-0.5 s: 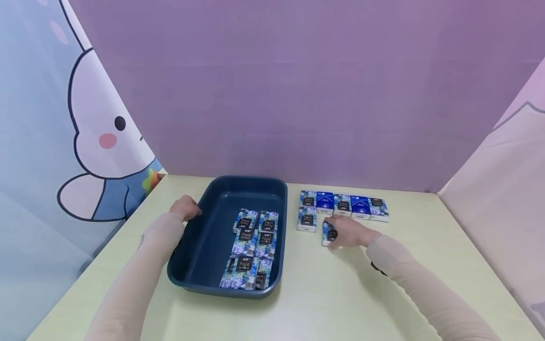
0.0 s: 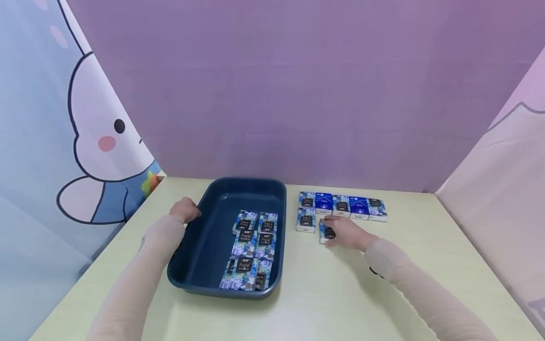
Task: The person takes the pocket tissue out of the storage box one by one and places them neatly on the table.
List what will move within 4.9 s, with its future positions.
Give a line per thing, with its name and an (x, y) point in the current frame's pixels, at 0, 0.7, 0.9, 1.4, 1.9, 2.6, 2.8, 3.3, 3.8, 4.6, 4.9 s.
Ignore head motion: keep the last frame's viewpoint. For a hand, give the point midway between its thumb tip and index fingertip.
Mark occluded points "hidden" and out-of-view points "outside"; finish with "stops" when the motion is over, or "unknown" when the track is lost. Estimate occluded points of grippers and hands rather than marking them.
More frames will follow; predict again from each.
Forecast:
blue floral pocket tissue pack: (328, 231) (325, 225) (323, 224) stops
right hand: (321, 234) (318, 229) (317, 228) (317, 226) (317, 225) (304, 214) (294, 214) (261, 228) (243, 241) (237, 242) (237, 243)

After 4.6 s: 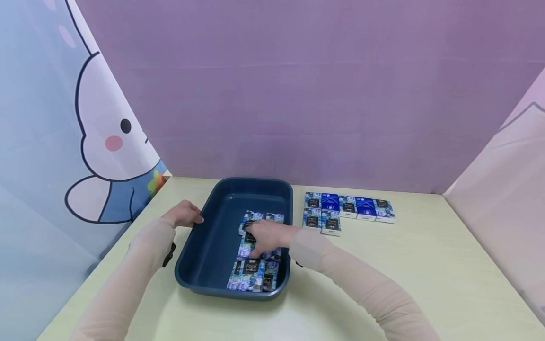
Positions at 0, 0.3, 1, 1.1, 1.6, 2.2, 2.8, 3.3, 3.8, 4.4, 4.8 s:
blue-purple floral pocket tissue pack: (250, 243) (250, 243) (249, 244) (249, 244) (249, 244) (249, 243) (250, 242) (254, 239) (265, 233) (282, 219) (295, 218)
right hand: (244, 243) (244, 244) (243, 245) (243, 244) (242, 243) (242, 243) (243, 241) (247, 241) (259, 232) (277, 220) (290, 218)

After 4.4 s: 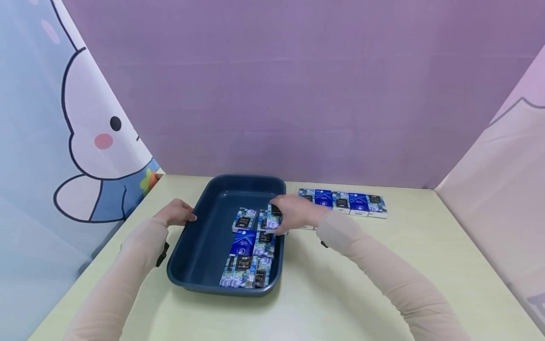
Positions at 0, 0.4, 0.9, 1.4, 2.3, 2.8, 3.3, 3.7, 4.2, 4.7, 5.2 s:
blue-purple floral pocket tissue pack: (275, 216) (288, 215) (306, 213) (323, 217) (340, 217) (348, 224) (347, 231) (346, 231) (343, 226) (342, 222) (341, 221)
right hand: (270, 217) (283, 216) (302, 215) (317, 219) (334, 218) (344, 223) (344, 229) (343, 231) (338, 230) (336, 228) (337, 226)

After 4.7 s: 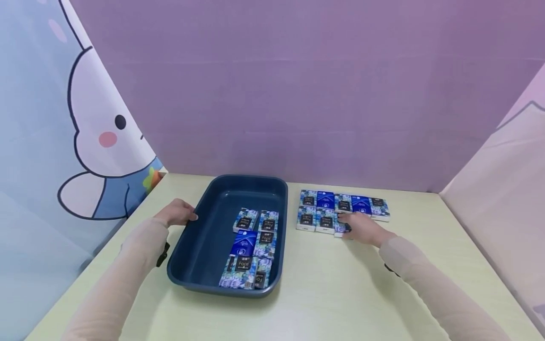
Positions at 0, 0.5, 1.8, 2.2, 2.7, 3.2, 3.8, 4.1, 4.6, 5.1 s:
right hand: (338, 230) (338, 228) (305, 217) (262, 242) (235, 273) (234, 276) (235, 273) (234, 273) (236, 270) (241, 266)

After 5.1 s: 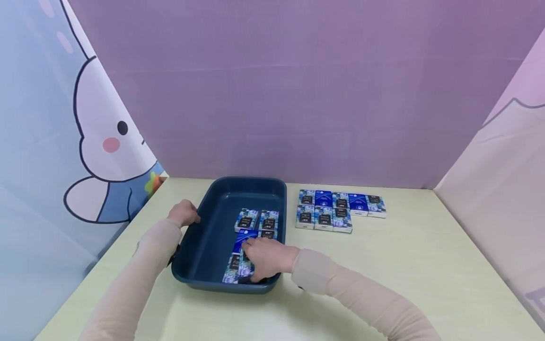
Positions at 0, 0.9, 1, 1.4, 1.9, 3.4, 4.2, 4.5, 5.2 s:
blue-purple floral pocket tissue pack: (249, 262) (273, 237) (277, 235) (294, 233) (314, 231) (360, 225) (367, 234) stops
right hand: (243, 263) (267, 238) (271, 236) (288, 234) (308, 231) (356, 224) (364, 234) (363, 239) (362, 239)

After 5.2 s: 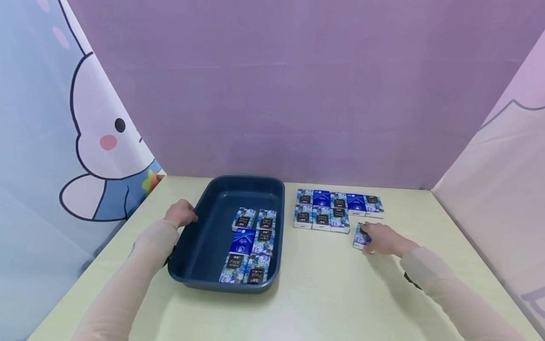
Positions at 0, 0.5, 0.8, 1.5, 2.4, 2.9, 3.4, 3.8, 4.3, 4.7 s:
blue-purple floral pocket tissue pack: (363, 237) (361, 229) (359, 228) stops
right hand: (360, 239) (358, 232) (357, 230) (355, 227) (355, 225) (351, 221) (322, 208) (282, 204) (246, 196) (232, 196)

